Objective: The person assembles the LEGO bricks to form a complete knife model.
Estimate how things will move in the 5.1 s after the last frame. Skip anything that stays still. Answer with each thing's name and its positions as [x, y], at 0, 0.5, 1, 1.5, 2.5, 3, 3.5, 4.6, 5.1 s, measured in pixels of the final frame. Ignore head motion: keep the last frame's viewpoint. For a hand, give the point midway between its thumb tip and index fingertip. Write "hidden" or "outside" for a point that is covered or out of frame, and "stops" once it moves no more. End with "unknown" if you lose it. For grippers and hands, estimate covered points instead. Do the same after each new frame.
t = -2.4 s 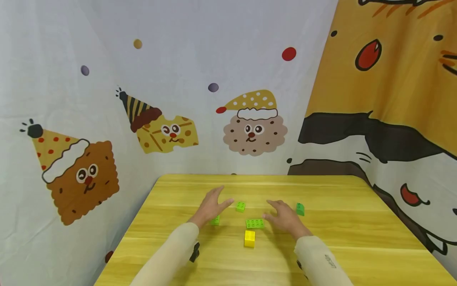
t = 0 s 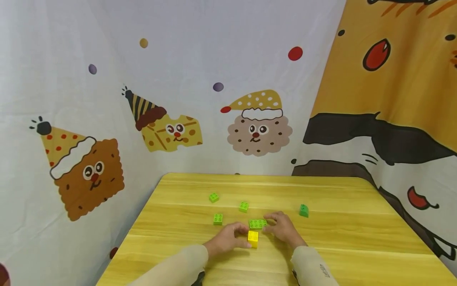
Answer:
right hand: [265, 224] [264, 225] [265, 225] [265, 221] [260, 235] stops

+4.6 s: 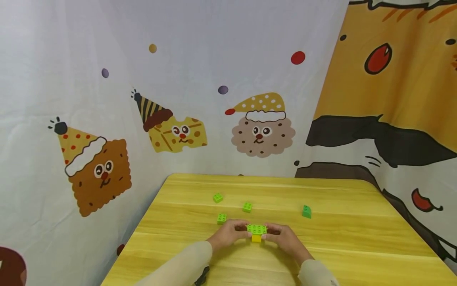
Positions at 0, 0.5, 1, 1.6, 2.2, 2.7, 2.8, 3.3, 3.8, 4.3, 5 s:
left hand: [253, 230] [253, 230] [245, 215] [223, 202] [220, 214] [222, 217] [222, 218] [222, 219] [223, 220] [222, 219] [222, 215]

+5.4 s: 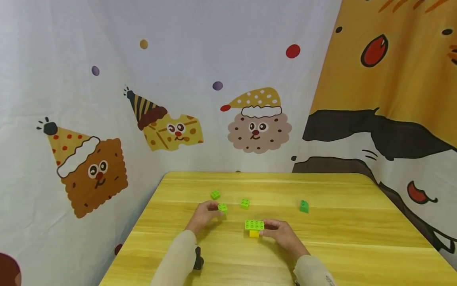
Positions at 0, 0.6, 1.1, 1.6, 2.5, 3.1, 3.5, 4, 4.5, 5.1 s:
small lime green 2x2 brick: [223, 208] [231, 206] [239, 205] [247, 209] [253, 218] stops
left hand: [222, 210] [231, 207] [239, 207] [247, 211] [253, 220] stops

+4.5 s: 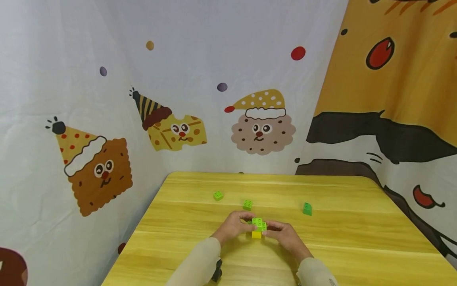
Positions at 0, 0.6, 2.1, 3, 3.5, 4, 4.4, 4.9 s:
left hand: [259, 224] [257, 224] [223, 191] [216, 190] stops

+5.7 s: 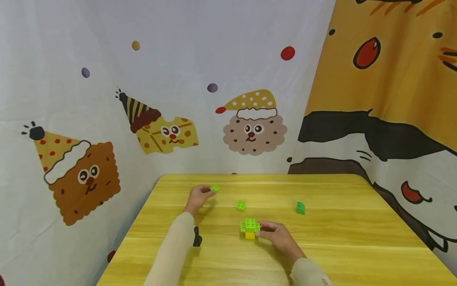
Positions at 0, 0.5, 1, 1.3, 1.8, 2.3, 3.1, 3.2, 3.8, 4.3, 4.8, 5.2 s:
small lime green 2x2 brick: [214, 188] [222, 187] [229, 191] [235, 194] [240, 201] [247, 211] [250, 219] stops
left hand: [214, 190] [223, 190] [230, 193] [235, 196] [241, 203] [247, 213] [251, 221] stops

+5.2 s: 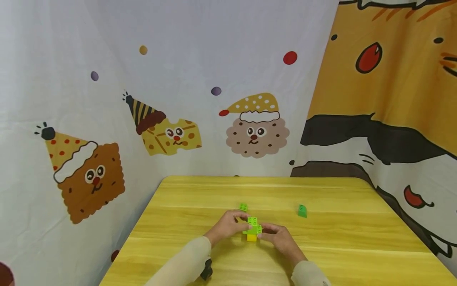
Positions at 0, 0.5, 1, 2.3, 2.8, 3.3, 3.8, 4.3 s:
left hand: [253, 225] [252, 223] [241, 210] [239, 201] [241, 205] [243, 207] stops

